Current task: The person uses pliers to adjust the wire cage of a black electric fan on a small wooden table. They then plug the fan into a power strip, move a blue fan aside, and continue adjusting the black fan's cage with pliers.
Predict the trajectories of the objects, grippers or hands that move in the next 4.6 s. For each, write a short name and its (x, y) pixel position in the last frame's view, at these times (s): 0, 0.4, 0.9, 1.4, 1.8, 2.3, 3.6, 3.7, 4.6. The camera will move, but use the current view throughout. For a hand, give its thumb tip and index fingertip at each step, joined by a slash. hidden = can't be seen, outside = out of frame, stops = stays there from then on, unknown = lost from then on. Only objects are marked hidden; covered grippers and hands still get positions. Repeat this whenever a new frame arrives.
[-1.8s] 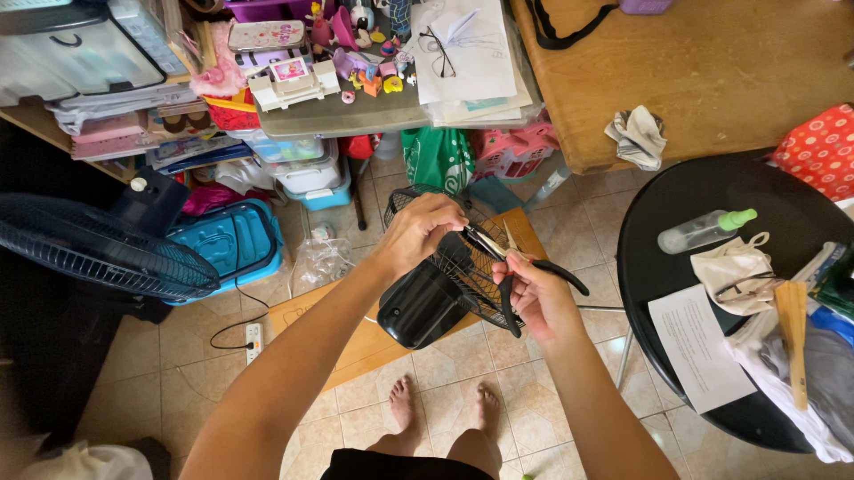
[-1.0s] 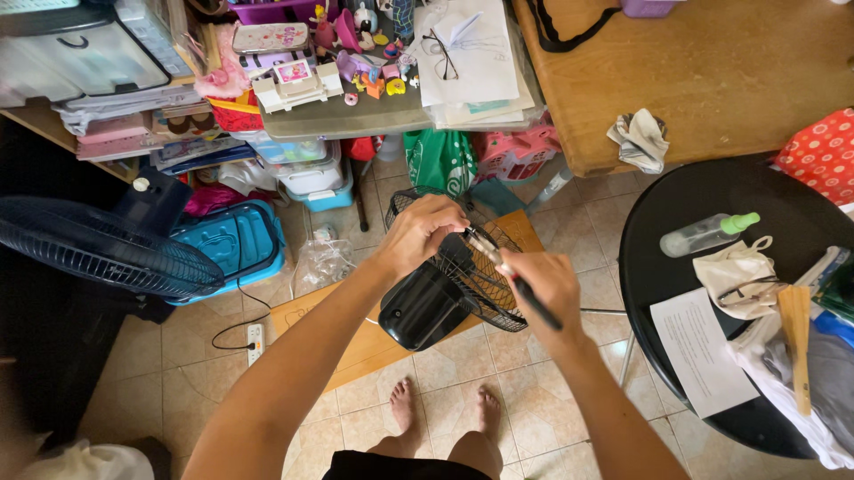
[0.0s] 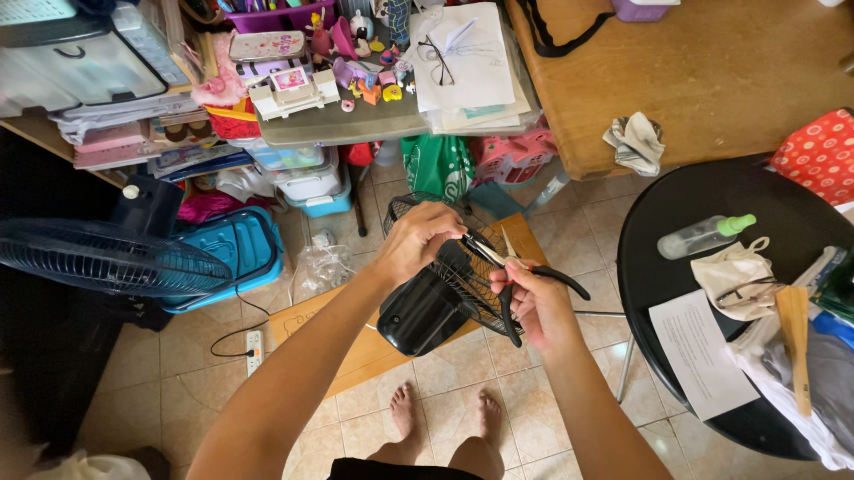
right hand: (515, 263)/(510, 262) (515, 262)/(511, 262) (516, 262)/(510, 263) (500, 269)/(507, 259) (520, 266)/(520, 255) (512, 264)/(509, 262) (509, 264)/(506, 261) (511, 264)/(509, 261) (500, 273)/(491, 260)

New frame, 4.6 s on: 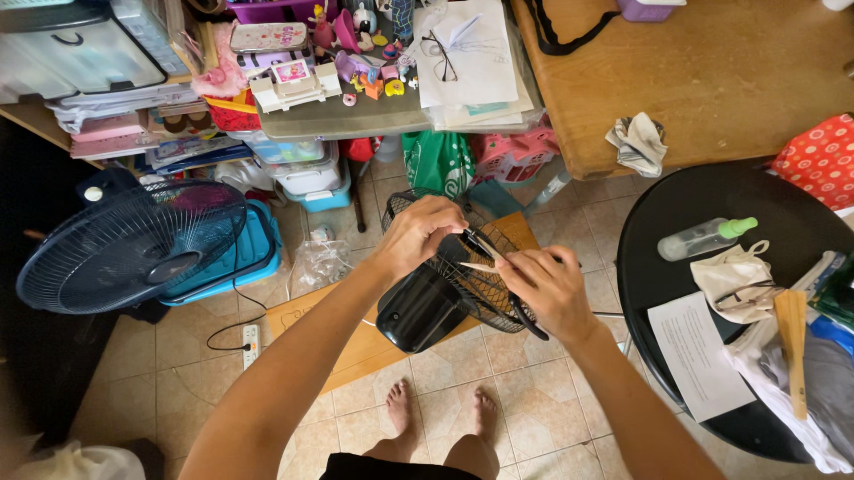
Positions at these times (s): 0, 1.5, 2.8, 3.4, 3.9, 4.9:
black-handled needle-nose pliers: (515, 276) (581, 171) (617, 161) stops
black electric fan with wire cage: (444, 276) (476, 264) (461, 276) (457, 272) (452, 288) (456, 282)
left hand: (453, 231)/(459, 226) (460, 232)/(464, 219) (453, 248)/(404, 238) (443, 238)/(421, 225) (468, 249)/(441, 227) (489, 311)/(435, 263)
right hand: (505, 273)/(497, 260) (584, 172)/(589, 160) (489, 258)/(493, 246) (479, 269)/(485, 259) (495, 293)/(485, 279) (456, 205)/(471, 220)

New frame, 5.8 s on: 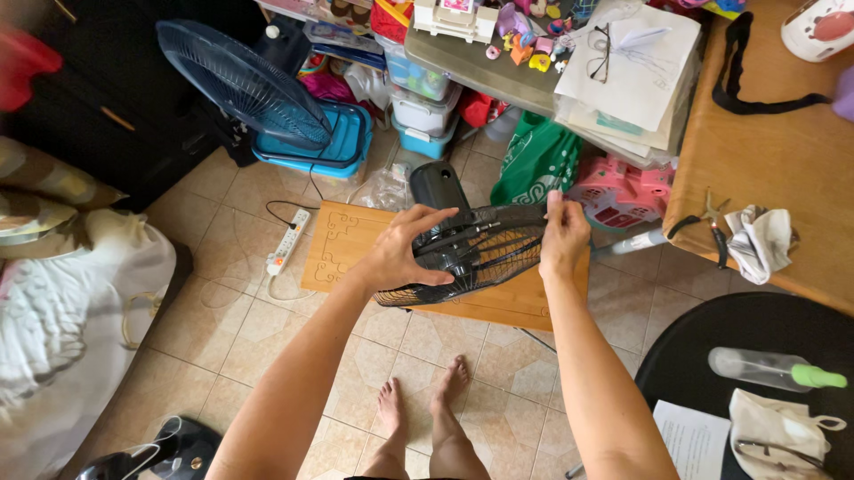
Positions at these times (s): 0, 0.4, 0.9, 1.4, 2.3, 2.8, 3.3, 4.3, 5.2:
black-handled needle-nose pliers: (709, 223) (709, 223) (709, 223) (709, 223) (709, 223) (709, 223) (694, 221) (619, 258) (521, 256)
black electric fan with wire cage: (463, 247) (461, 246) (452, 246) (450, 248) (495, 242) (493, 237) (493, 230) (490, 247) (459, 226)
left hand: (445, 282)/(455, 210) (448, 279)/(452, 208) (449, 279)/(456, 208) (453, 281)/(459, 208) (545, 274)/(492, 225) (513, 193)/(521, 172) (510, 196)/(531, 177) (509, 225)/(533, 218) (498, 214)/(514, 202)
right hand: (555, 196)/(551, 218) (565, 194)/(559, 220) (480, 236)/(484, 219) (475, 243)/(471, 223) (538, 187)/(534, 175) (545, 186)/(548, 167) (678, 245)/(702, 220) (609, 266)/(598, 249) (523, 263)/(515, 262)

